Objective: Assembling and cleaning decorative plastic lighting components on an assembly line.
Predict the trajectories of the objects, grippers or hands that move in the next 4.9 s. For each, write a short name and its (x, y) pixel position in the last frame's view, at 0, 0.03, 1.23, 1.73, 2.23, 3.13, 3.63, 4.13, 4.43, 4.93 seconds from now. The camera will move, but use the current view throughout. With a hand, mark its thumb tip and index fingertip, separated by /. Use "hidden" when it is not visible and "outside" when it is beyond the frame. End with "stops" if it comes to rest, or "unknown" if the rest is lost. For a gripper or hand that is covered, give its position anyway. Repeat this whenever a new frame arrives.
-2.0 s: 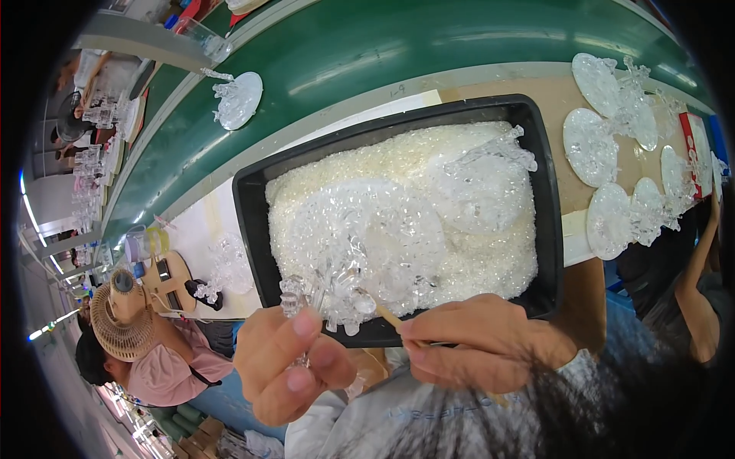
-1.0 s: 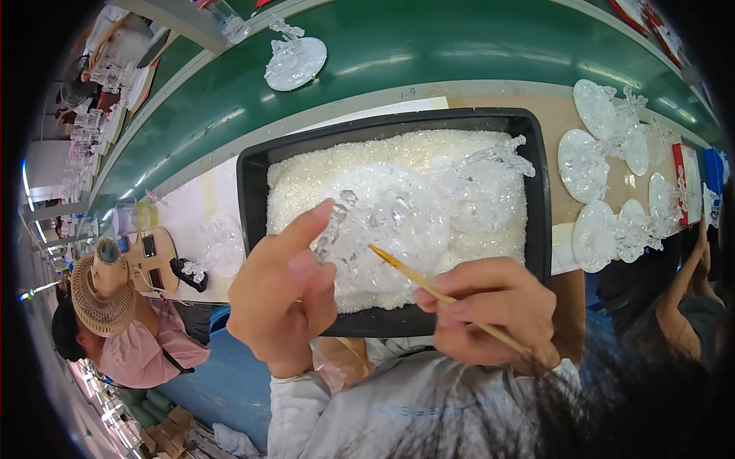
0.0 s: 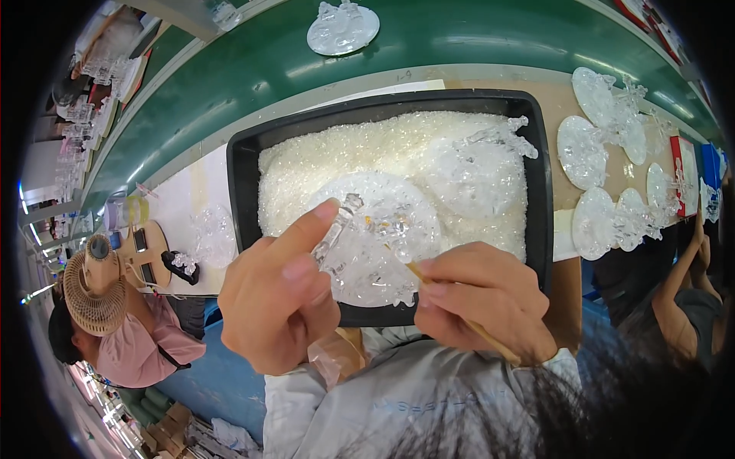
thin wooden paintbrush with gold ferrule: (443, 296) (444, 298) (463, 300) (615, 63) hidden hidden (436, 321) (427, 335) (421, 331) (415, 340)
clear plastic ornament on round white base: (367, 239) (367, 239) (369, 237) (312, 225) (253, 258) (217, 326) (270, 271) (260, 258) (245, 265) (244, 268)
clear plastic ornament on round white base: (342, 28) (342, 28) (342, 28) (342, 28) (468, 15) (367, 194) stops
left hand: (309, 257)/(299, 252) (310, 257)/(300, 254) (318, 269)/(283, 242) (254, 210)/(249, 179) (188, 238)/(186, 220) (115, 276)/(97, 254) (205, 237)/(190, 216) (230, 293)/(195, 261) (245, 313)/(199, 269) (238, 320)/(190, 270)
right hand: (419, 304)/(438, 287) (418, 303)/(435, 286) (442, 287)/(457, 290) (626, 4)/(590, 0) outside (411, 235)/(410, 183) (441, 358)/(447, 327) (402, 344)/(409, 330) (396, 351)/(405, 334) (393, 348)/(398, 337)

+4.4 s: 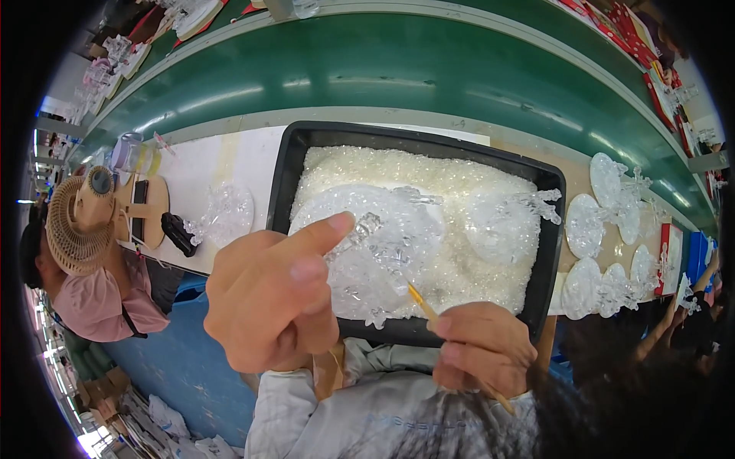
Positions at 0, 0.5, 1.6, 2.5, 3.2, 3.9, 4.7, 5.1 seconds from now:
thin wooden paintbrush with gold ferrule: (456, 347) (449, 354) (442, 347) (443, 352) (454, 354) (466, 354) (490, 337) (483, 357)
clear plastic ornament on round white base: (358, 252) (357, 255) (362, 264) (370, 265) (356, 262) (341, 270) (366, 290) (369, 286)
left hand: (337, 300)/(298, 242) (328, 306)/(282, 240) (315, 290)/(296, 254) (289, 315)/(247, 271) (216, 316)/(168, 263) (204, 327)/(155, 284) (273, 325)/(256, 319) (283, 328)/(240, 253)
right hand: (425, 364)/(445, 347) (423, 361)/(438, 349) (422, 368)/(430, 353) (426, 369)/(440, 359) (440, 386)/(458, 363) (449, 370)/(465, 364) (513, 364)/(493, 348) (471, 385)/(497, 374)

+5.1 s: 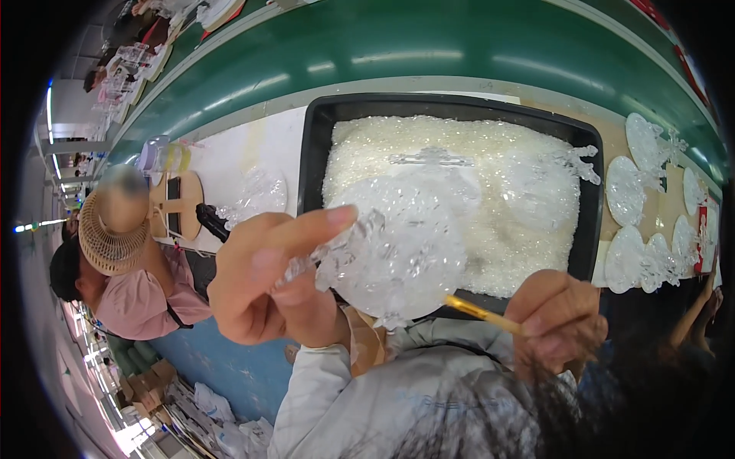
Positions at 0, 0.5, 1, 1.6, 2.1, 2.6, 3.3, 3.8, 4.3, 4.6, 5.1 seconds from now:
thin wooden paintbrush with gold ferrule: (520, 330) (485, 320) (456, 318) (451, 320) (451, 328) (433, 334) (507, 384) (476, 174) (485, 215) (492, 216) (486, 243)
clear plastic ornament on round white base: (388, 249) (357, 267) (348, 286) (366, 279) (363, 316) (341, 425) outside (397, 21) (471, 60) stops
clear plastic ornament on round white base: (442, 181) (442, 181) (442, 181) (442, 181) (442, 181) (442, 181) (442, 181) (442, 181) (442, 181) (442, 181) (443, 227)
left hand: (299, 298)/(251, 223) (293, 232)/(277, 177) (305, 223)/(294, 174) (315, 220)/(304, 179) (315, 220)/(297, 174) (328, 213)/(313, 177) (217, 157)/(201, 111) outside (374, 179)/(362, 134) (396, 211)/(403, 154) (369, 234)/(369, 167)
right hand: (507, 362)/(534, 350) (469, 328)/(486, 329) (445, 319)/(448, 318) (436, 318)/(444, 321) (429, 326)/(439, 332) (415, 331)/(418, 334) (485, 394)/(513, 390) (451, 172)/(447, 124) (480, 211)/(478, 198) (483, 210)/(483, 197) (466, 237)/(466, 190)

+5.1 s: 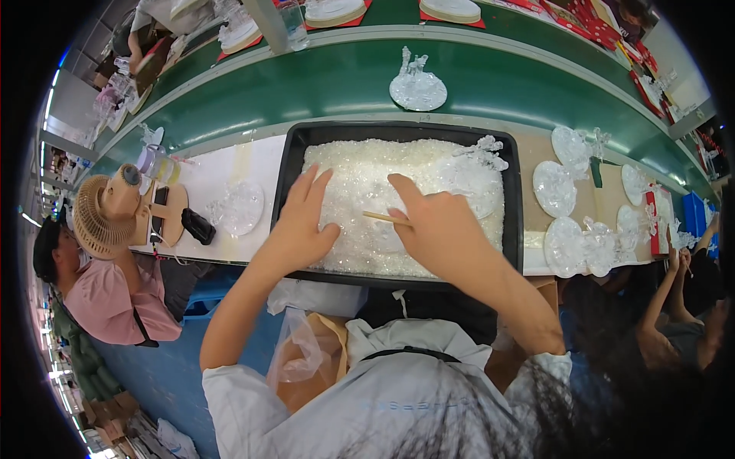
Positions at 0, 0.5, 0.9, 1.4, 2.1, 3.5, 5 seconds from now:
thin wooden paintbrush with gold ferrule: (423, 226) (412, 226) (396, 212) (434, 222) (415, 242) (422, 264) (437, 252)
clear plastic ornament on round white base: (388, 220) (363, 222) (355, 226) (364, 202) (356, 201) (384, 149) (381, 164)
left hand: (330, 230)/(332, 177) (339, 243)/(330, 196) (325, 235)/(326, 185) (302, 177)/(323, 151) (266, 192)/(289, 159) (349, 190)/(346, 156) (344, 211)/(354, 176)
right hand: (405, 222)/(403, 187) (380, 244)/(402, 230) (364, 209)/(390, 208) (408, 195)/(400, 202) (393, 203)/(388, 215) (405, 269)/(410, 256) (415, 252)/(427, 245)

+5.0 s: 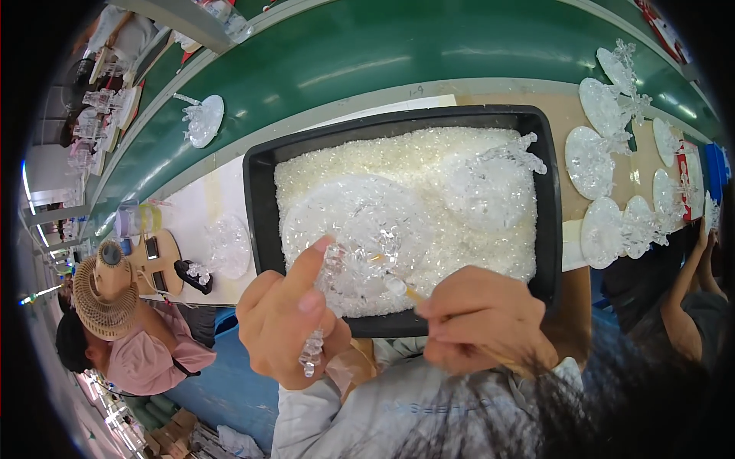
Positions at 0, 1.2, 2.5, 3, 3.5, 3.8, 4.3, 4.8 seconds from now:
thin wooden paintbrush with gold ferrule: (454, 324) (451, 335) (448, 323) (446, 329) (465, 325) (469, 324) (478, 323) (476, 326)
clear plastic ornament on round white base: (354, 243) (368, 249) (369, 261) (368, 263) (370, 267) (368, 265) (357, 265) (360, 265)
left hand: (327, 285)/(315, 284) (328, 300)/(307, 280) (320, 282)/(306, 263) (318, 287)/(303, 266) (319, 289)/(305, 267) (308, 288)/(294, 265) (290, 273)/(278, 248) (296, 282)/(284, 257)
right hand: (426, 320)/(440, 321) (407, 337)/(418, 335) (425, 313)/(425, 319) (421, 317)/(426, 324) (431, 316)/(434, 319) (437, 318)/(446, 319) (451, 318)/(454, 323) (449, 316)/(452, 317)

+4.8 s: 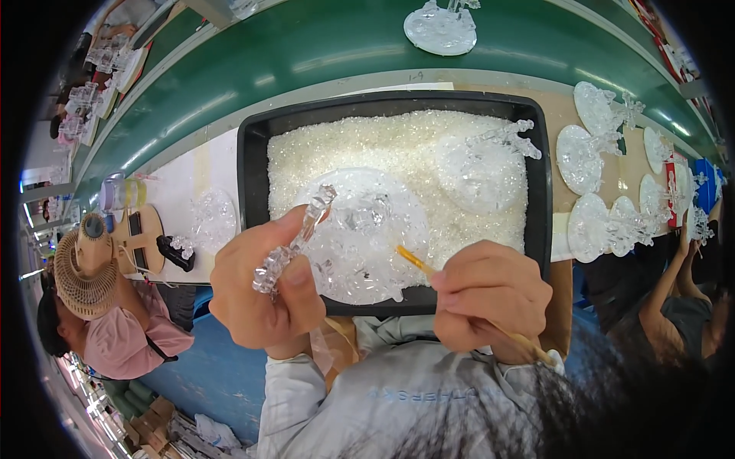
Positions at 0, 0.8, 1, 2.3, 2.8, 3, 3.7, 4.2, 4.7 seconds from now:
thin wooden paintbrush with gold ferrule: (473, 303) (474, 319) (488, 308) (526, 305) (523, 317) (520, 319) (513, 326) (663, 289) hidden
clear plastic ornament on round white base: (357, 234) (355, 236) (356, 240) (360, 277) (357, 290) (360, 292) (350, 282) (328, 226) (363, 30)
clear plastic ornament on round white base: (441, 28) (441, 28) (441, 28) (441, 28) (441, 28) (441, 28) (441, 28) (441, 28) (615, 79)
left hand: (289, 250)/(277, 224) (285, 272)/(265, 237) (266, 278)/(242, 232) (276, 328)/(263, 315) (299, 317)/(284, 329) (296, 326)/(275, 331) (260, 323)/(274, 301) (207, 197)/(211, 148) (333, 16)/outside
right hand: (444, 293)/(450, 292) (444, 318)/(458, 318) (455, 316)/(476, 312) (513, 347)/(521, 315) (501, 346)/(507, 330) (504, 350)/(507, 332) (502, 362)/(503, 337) (689, 328)/(671, 299) (641, 67)/(640, 54)

